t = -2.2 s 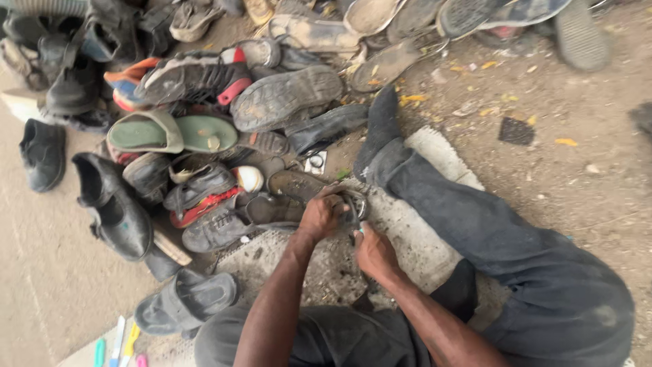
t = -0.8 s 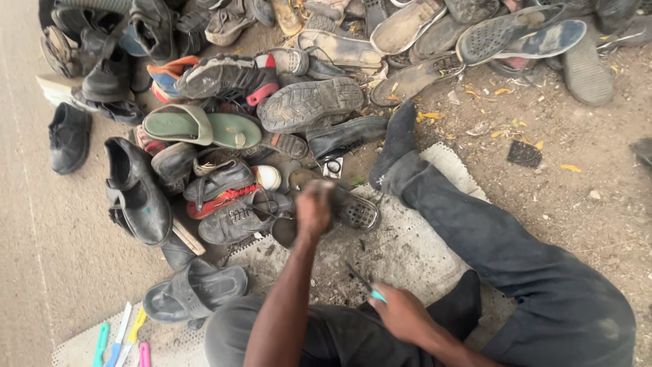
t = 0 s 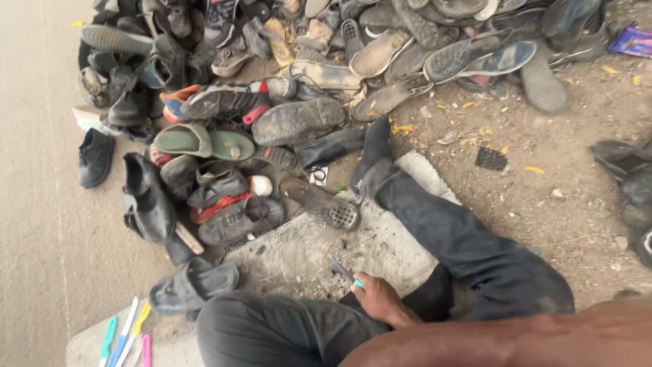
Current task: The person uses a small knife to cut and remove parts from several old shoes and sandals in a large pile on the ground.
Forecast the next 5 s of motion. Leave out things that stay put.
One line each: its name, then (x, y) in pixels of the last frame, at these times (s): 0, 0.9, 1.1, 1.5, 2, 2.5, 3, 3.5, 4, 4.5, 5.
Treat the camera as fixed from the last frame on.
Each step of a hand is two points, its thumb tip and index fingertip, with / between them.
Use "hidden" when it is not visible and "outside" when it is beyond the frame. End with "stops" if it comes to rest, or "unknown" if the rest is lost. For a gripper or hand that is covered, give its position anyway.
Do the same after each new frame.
teal-handled knife: (348, 275) (383, 251) (387, 271) (387, 233) (320, 210) (273, 194) (321, 231) (354, 261) (330, 226) hidden hidden
brown sole with grid heel: (321, 203) (333, 213) (334, 217) (328, 246) hidden hidden hidden hidden hidden hidden hidden
dusty gray lace-up shoe (upper): (239, 220) (239, 220) (239, 220) (239, 220) (239, 220) (235, 216) (289, 208) (313, 214) (321, 213) stops
left hand: (437, 231)/(438, 220) (306, 232)/(304, 231) (310, 231)/(306, 229) (266, 226)/(264, 225) (261, 224)/(255, 223) (241, 227)/(230, 229) (301, 223)/(295, 219) (317, 249)/(319, 242) (319, 249)/(324, 246) (327, 256)/(321, 251) (318, 257)/(318, 253)
right hand: (353, 283)/(359, 281) (366, 228)/(360, 243) (370, 245)/(368, 252) (373, 261)/(377, 255) (395, 133)/(400, 125) (272, 207)/(276, 196) (311, 251)/(315, 244) (361, 274)/(364, 262) (332, 232)/(334, 220) (332, 216)/(332, 209) (333, 216)/(334, 206)

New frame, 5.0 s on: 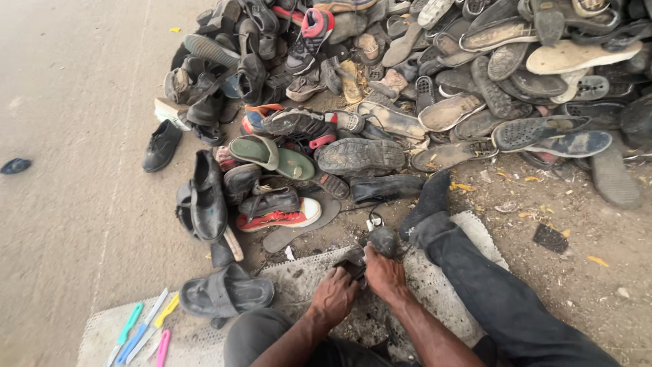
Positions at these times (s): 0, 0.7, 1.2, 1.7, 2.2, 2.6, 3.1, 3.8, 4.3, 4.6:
teal-handled knife: hidden (379, 294) (371, 285) (363, 276) (366, 282) (373, 292) (359, 310) (375, 296) (380, 311) (379, 322)
left hand: (351, 295)/(351, 290) (358, 292)/(354, 286) (357, 286)/(357, 280) (359, 284)/(356, 283) (357, 281)/(355, 280) (359, 280)/(356, 273) (354, 274)/(353, 274) (379, 279)/(376, 278) (387, 289)/(384, 287) (387, 283)/(384, 284)
right hand: (370, 256)/(371, 247) (390, 310)/(390, 303) (379, 307)/(382, 295) (373, 293)/(374, 286) (368, 296)/(371, 289) (374, 298)/(374, 301) (361, 321)/(356, 319) (378, 297)/(373, 308) (380, 313)/(380, 327) (376, 332)/(375, 344)

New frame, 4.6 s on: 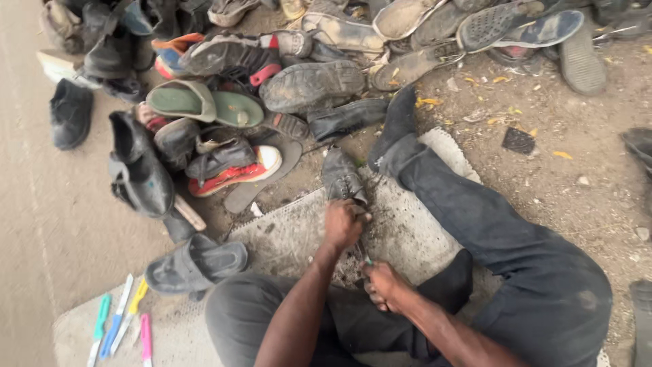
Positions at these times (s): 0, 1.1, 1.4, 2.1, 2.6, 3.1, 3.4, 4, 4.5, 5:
teal-handled knife: (365, 258) (379, 236) (371, 218) (380, 234) (360, 221) (356, 235) (358, 264) (362, 256) (342, 227) (338, 243)
dusty gray lace-up shoe (upper): (344, 185) (309, 240) (313, 229) (336, 217) (335, 215) (332, 218) (335, 215) (332, 223) (330, 221) (324, 216)
left hand: (368, 219)/(365, 220) (363, 234)/(363, 230) (360, 223)/(361, 216) (348, 201)/(345, 198) (349, 201)/(347, 198) (347, 198)/(343, 195) (341, 194)/(336, 195) (347, 219)/(335, 206) (337, 212)/(325, 209) (334, 209)/(324, 207)
right hand: (363, 267)/(364, 278) (379, 246)/(381, 258) (375, 231)/(381, 244) (386, 252)/(383, 256) (359, 226)/(355, 237) (355, 241)/(356, 256) (357, 277)/(359, 290) (365, 266)/(367, 273) (341, 224)/(345, 234) (339, 242)/(348, 257)

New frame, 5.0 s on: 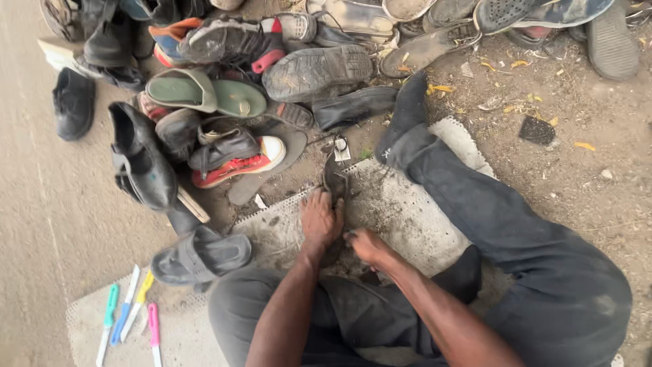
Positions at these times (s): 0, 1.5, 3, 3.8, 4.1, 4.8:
teal-handled knife: (346, 236) (365, 264) (373, 244) (376, 239) (360, 241) (349, 250)
dusty gray lace-up shoe (upper): (332, 209) (332, 207) (306, 197) (304, 199) (319, 207) (311, 191)
left hand: (343, 203)/(333, 200) (344, 196)/(318, 177) (358, 211)/(350, 201) (344, 208)/(339, 202) (339, 217)/(334, 213) (342, 186)/(341, 197)
right hand: (347, 235)/(356, 250) (358, 268)/(362, 282) (371, 256)/(379, 265) (376, 251)/(379, 256) (364, 249)/(361, 250) (345, 259)/(345, 268)

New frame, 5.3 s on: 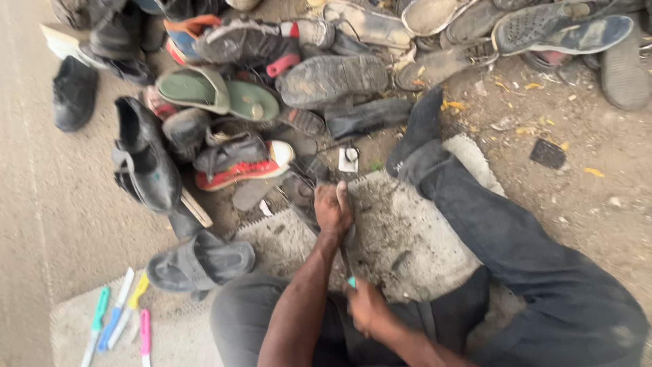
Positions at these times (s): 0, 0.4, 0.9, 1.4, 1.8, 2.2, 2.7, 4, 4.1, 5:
teal-handled knife: (348, 272) (358, 253) (377, 214) (373, 223) (375, 250) (375, 213) (369, 223) (359, 253) (350, 241) (377, 241)
dusty gray lace-up shoe (upper): (311, 196) (306, 200) (324, 216) (332, 215) (345, 205) (346, 210) (346, 208) (348, 208) (347, 200) (341, 217)
left hand: (341, 184)/(342, 194) (349, 226)/(342, 202) (358, 195)/(340, 203) (354, 187)/(338, 200) (335, 172)/(333, 181) (343, 179)/(331, 187) (339, 176)/(333, 182) (341, 175)/(335, 185) (340, 176)/(334, 184) (373, 202)/(353, 161)
right hand: (347, 284)/(346, 291) (358, 263)/(361, 270) (376, 221)/(380, 232) (371, 236)/(370, 246) (377, 262)/(373, 266) (381, 229)/(381, 241) (372, 229)/(369, 240) (358, 254)/(360, 269) (350, 240)/(353, 254) (379, 247)/(384, 249)

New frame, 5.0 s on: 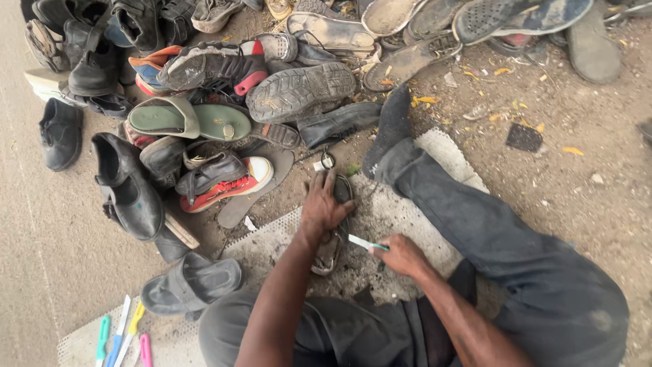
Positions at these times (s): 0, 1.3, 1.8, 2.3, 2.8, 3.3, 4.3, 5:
teal-handled knife: (368, 244) (400, 253) (374, 230) (370, 224) (372, 239) (372, 232) (382, 243) (416, 234)
dusty gray lace-up shoe (upper): (325, 224) (318, 213) (293, 224) (293, 230) (293, 230) (296, 218) hidden hidden
dark shoe sole with tan lining: (339, 219) (343, 225) (343, 225) (347, 217) (344, 222) (345, 220) (345, 220) (369, 238)
left hand: (356, 205)/(333, 167) (339, 197)/(318, 165) (322, 223)/(310, 200) (364, 244)/(336, 204) (353, 233)/(337, 216) (301, 223)/(289, 218) (444, 233)/(446, 218) (343, 278)/(337, 245)
right hand: (369, 249)/(376, 251) (406, 270)/(401, 270) (384, 242)/(384, 231) (386, 236)/(392, 235) (384, 247)/(378, 238) (384, 248)/(386, 236) (400, 261)/(399, 246) (407, 234)/(402, 235)

